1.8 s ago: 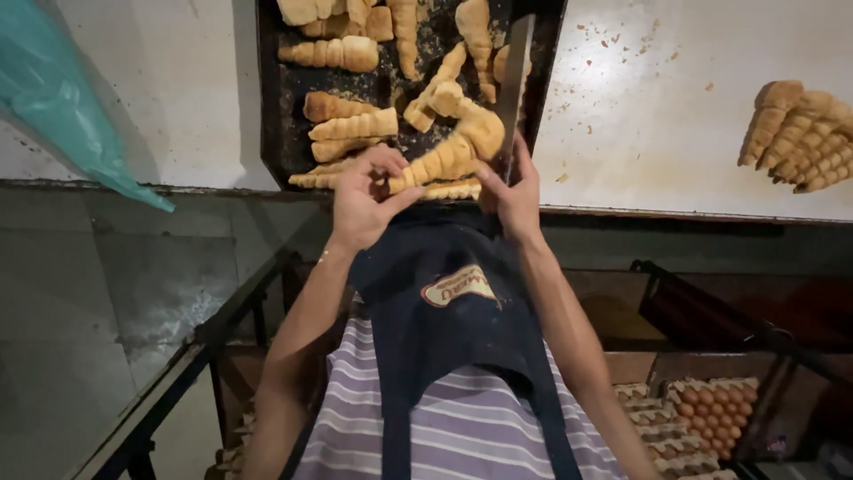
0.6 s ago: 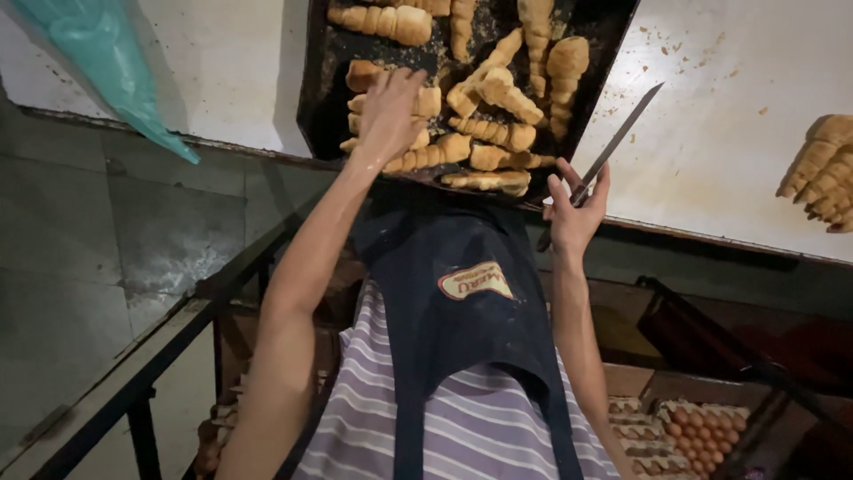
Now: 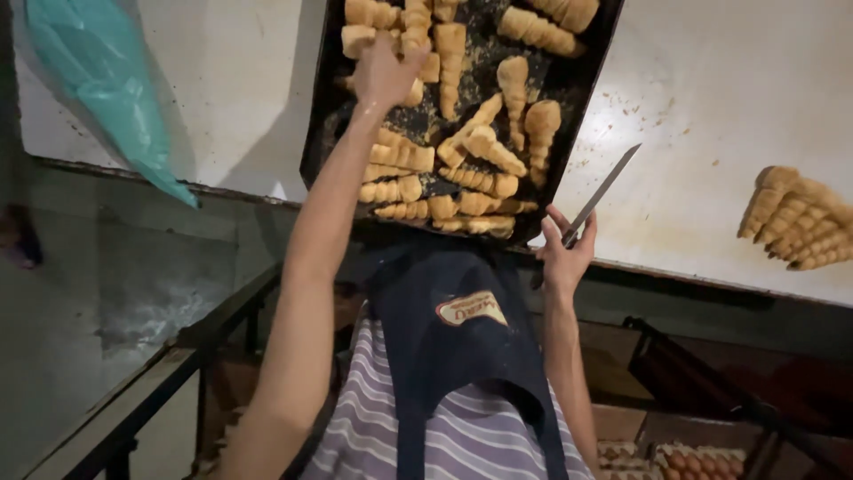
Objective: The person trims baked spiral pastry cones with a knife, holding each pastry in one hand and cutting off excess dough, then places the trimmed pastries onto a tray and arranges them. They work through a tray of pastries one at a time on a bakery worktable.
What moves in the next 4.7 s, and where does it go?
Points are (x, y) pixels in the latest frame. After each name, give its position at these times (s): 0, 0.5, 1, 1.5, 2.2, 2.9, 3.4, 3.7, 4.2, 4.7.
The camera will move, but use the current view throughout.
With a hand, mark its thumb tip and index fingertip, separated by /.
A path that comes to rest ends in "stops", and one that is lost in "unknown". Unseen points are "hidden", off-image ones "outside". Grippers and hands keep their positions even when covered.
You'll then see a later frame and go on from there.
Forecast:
knife: (597, 197) (600, 184) (606, 190) (589, 176) (390, 199) (467, 105) (506, 141) (528, 183) (596, 164) (780, 150)
golden spiral pastry cone: (404, 91) (371, 126) stops
golden spiral pastry cone: (371, 13) (371, 13) (366, 40) (368, 83) (436, 153) (424, 176) (417, 170) (438, 177) (507, 205) (707, 182)
left hand: (425, 50)/(393, 37) (372, 36)/(369, 26) (351, 56)/(338, 26) (337, 83)/(372, 93) (388, 178)/(421, 193) (395, 178)/(429, 194) (381, 151)/(433, 154) (405, 159)/(463, 163) (502, 206)/(522, 211) (607, 214)/(610, 218)
right hand: (546, 222)/(590, 203) (552, 211)/(594, 191) (558, 211)/(596, 194) (544, 208)/(576, 185) (445, 226)/(434, 195) (474, 186)/(474, 149) (497, 194)/(514, 159) (506, 211)/(531, 175) (522, 230)/(586, 191) (705, 192)/(757, 175)

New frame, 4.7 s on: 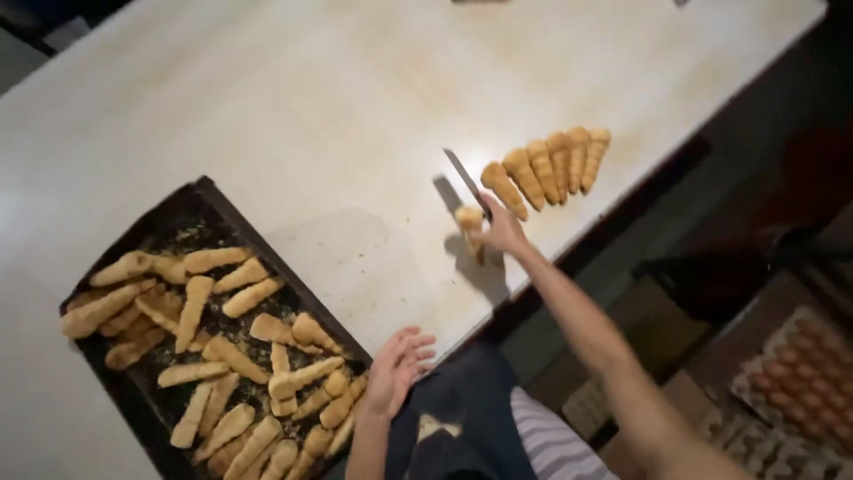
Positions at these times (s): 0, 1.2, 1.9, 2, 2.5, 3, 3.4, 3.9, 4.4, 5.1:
knife: (468, 183) (461, 246) (405, 313) (400, 315) (399, 306) (248, 403) (293, 347) (343, 341) (286, 405) (304, 340)
golden spiral pastry cone: (471, 229) (460, 204) stops
golden spiral pastry cone: (123, 268) (123, 268) (123, 268) (132, 255) (56, 341) (226, 394) (225, 443) (248, 431) (278, 464) (268, 438)
left hand: (406, 345)/(419, 338) (341, 345)/(348, 339) (140, 275)/(122, 254) (161, 263)/(150, 241) (134, 337)/(104, 317) (279, 399)/(246, 387) (287, 420)/(252, 412) (311, 405)/(269, 399) (318, 419)/(294, 398) (316, 414)/(299, 390)
right hand: (471, 240)/(480, 201) (471, 279)/(485, 241) (410, 351)/(424, 311) (405, 355)/(420, 314) (405, 350)/(418, 311) (306, 423)/(285, 393) (337, 393)/(321, 364) (361, 375)/(352, 344) (343, 417)/(315, 396) (349, 387)/(330, 362)

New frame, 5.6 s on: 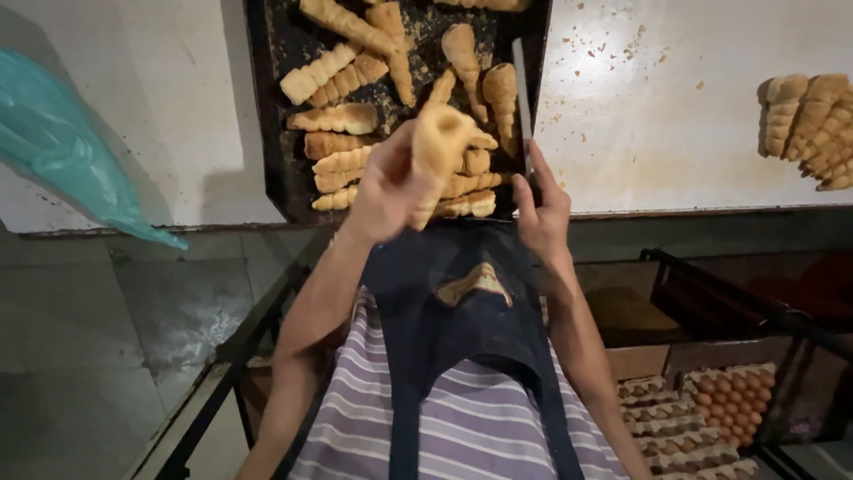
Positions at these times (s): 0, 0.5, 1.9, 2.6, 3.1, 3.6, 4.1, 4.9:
knife: (524, 107) (556, 81) (823, 156) (778, 182) (597, 137) (501, 92) (494, 85) (505, 80)
golden spiral pastry cone: (437, 157) (551, 235) (605, 173) (703, 147) (793, 93) stops
golden spiral pastry cone: outside outside outside outside outside outside outside (269, 3)
left hand: (426, 159)/(448, 135) (543, 251)/(540, 224) (625, 149)/(602, 147) (719, 159)/(705, 129) (479, 144)/(475, 133) (285, 11)/outside outside outside
right hand: (517, 179)/(533, 142) (534, 171)/(556, 130) (753, 159)/(834, 170) (699, 194)/(757, 193) (572, 183)/(606, 152) (491, 140)/(526, 106) (475, 122)/(509, 97) (484, 120)/(516, 94)

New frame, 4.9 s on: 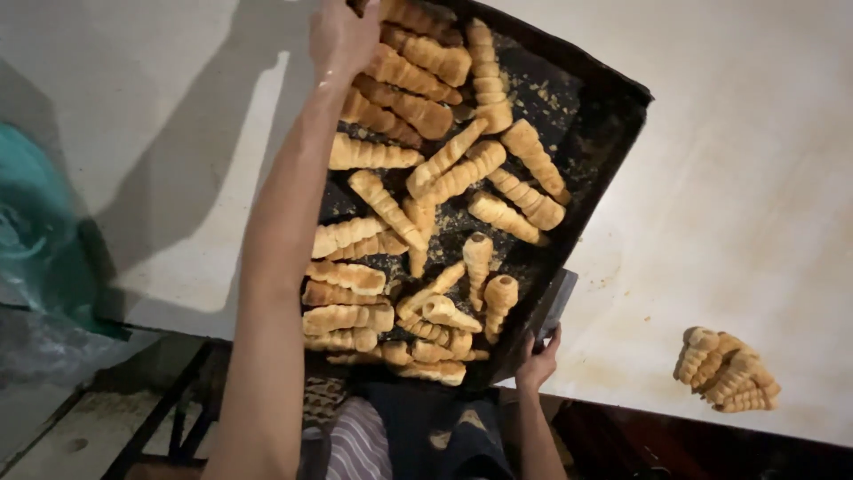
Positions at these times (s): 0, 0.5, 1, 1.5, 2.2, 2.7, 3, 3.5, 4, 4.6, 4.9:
knife: (556, 307) (554, 308) (556, 306) (560, 303) (542, 295) (554, 293) (609, 307) (488, 346) (511, 323) (527, 325) (567, 312)
dark brown spiral pastry cone: (377, 119) (377, 119) (377, 119) (399, 118) (390, 218) (541, 395) (549, 414) (523, 400) (502, 427) (512, 411) (505, 414)
left hand: (376, 2)/outside (379, 2)/outside (363, 54)/(348, 43) (385, 118)/(350, 91) (378, 226)/(348, 187) (464, 401)/(475, 337) (525, 425)/(513, 373) (505, 414)/(492, 379) (504, 434)/(492, 389) (511, 423)/(498, 380) (510, 421)/(489, 378)
right hand: (530, 331)/(561, 322) (530, 331)/(561, 322) (530, 330)/(561, 320) (530, 326)/(561, 319) (525, 325)/(554, 312) (533, 322)/(556, 307) (566, 350)/(594, 325) (514, 393)/(535, 358) (519, 377)/(530, 344) (513, 394)/(531, 356) (522, 371)/(558, 334)

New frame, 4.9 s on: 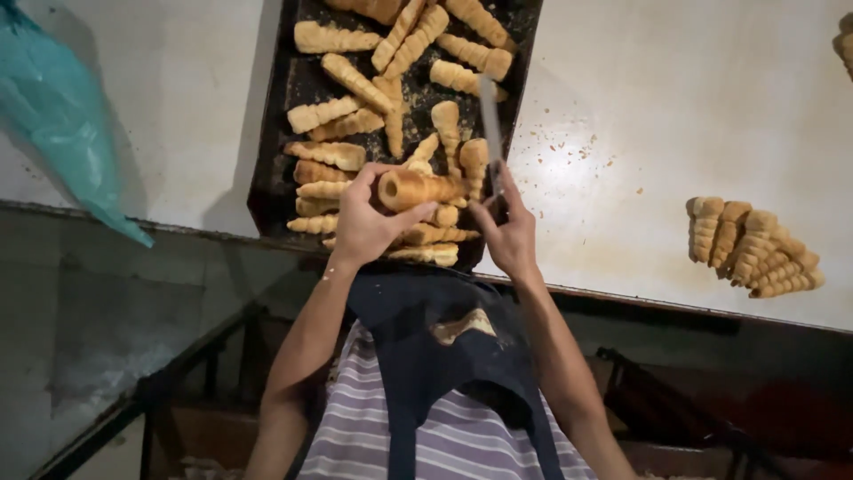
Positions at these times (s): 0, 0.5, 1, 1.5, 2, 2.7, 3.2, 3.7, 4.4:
knife: (492, 133) (478, 162) (537, 187) (656, 317) (796, 303) (554, 217) (543, 216) (544, 221) (427, 190)
dark brown spiral pastry cone: (421, 189) (455, 205) (499, 209) (671, 288) (785, 299) (775, 307) stops
golden spiral pastry cone: (476, 56) (476, 56) (476, 56) (476, 56) (476, 56) (476, 56) (476, 56) (472, 45) (438, 186)
left hand: (431, 202)/(408, 172) (446, 187)/(450, 183) (495, 193)/(495, 186) (559, 254)/(557, 235) (544, 250)/(537, 234) (518, 235)/(508, 219) (448, 114)/(457, 91) (475, 76)/(488, 38) (419, 213)/(406, 174)
right hand: (468, 207)/(494, 164) (460, 239)/(478, 195) (503, 254)/(530, 216) (633, 299)/(665, 308) (745, 296)/(784, 316) (540, 252)/(564, 228) (519, 252)/(544, 231) (514, 254)/(544, 236) (460, 253)/(464, 214)

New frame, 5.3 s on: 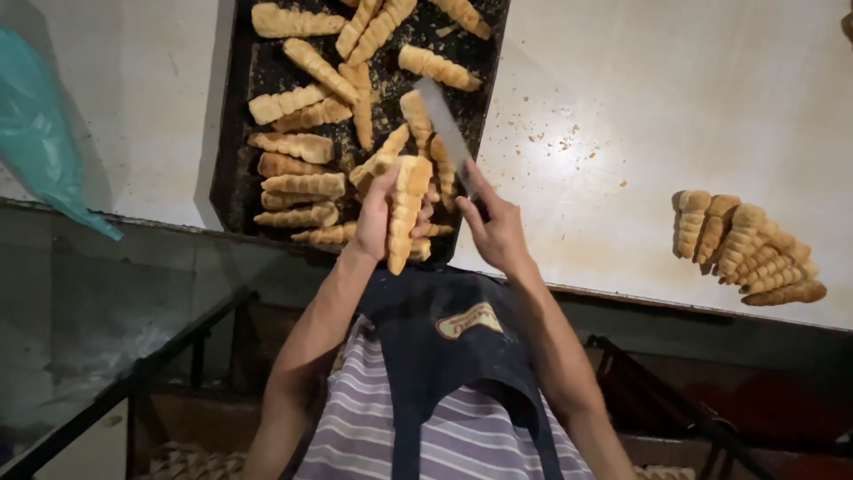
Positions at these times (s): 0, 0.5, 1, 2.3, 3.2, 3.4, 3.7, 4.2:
knife: (448, 137) (479, 136) (579, 128) (724, 304) (797, 311) (793, 301) (795, 286) (772, 238)
golden spiral pastry cone: (407, 209) (455, 187) (563, 228) (696, 293) (776, 280) (781, 272) (817, 282) (817, 282)
left hand: (392, 164)/(426, 179) (439, 184)/(431, 152) (565, 258)/(565, 209) (586, 307)/(592, 266) (530, 281)/(526, 259) (529, 283)/(525, 263) (527, 282)/(525, 261) (524, 277)/(521, 257)
right hand: (456, 203)/(468, 160) (447, 221)/(480, 163) (494, 228)/(529, 185) (668, 292)/(702, 307) (754, 276)/(782, 317) (755, 272)/(789, 309) (737, 272)/(798, 295) (711, 239)/(784, 252)

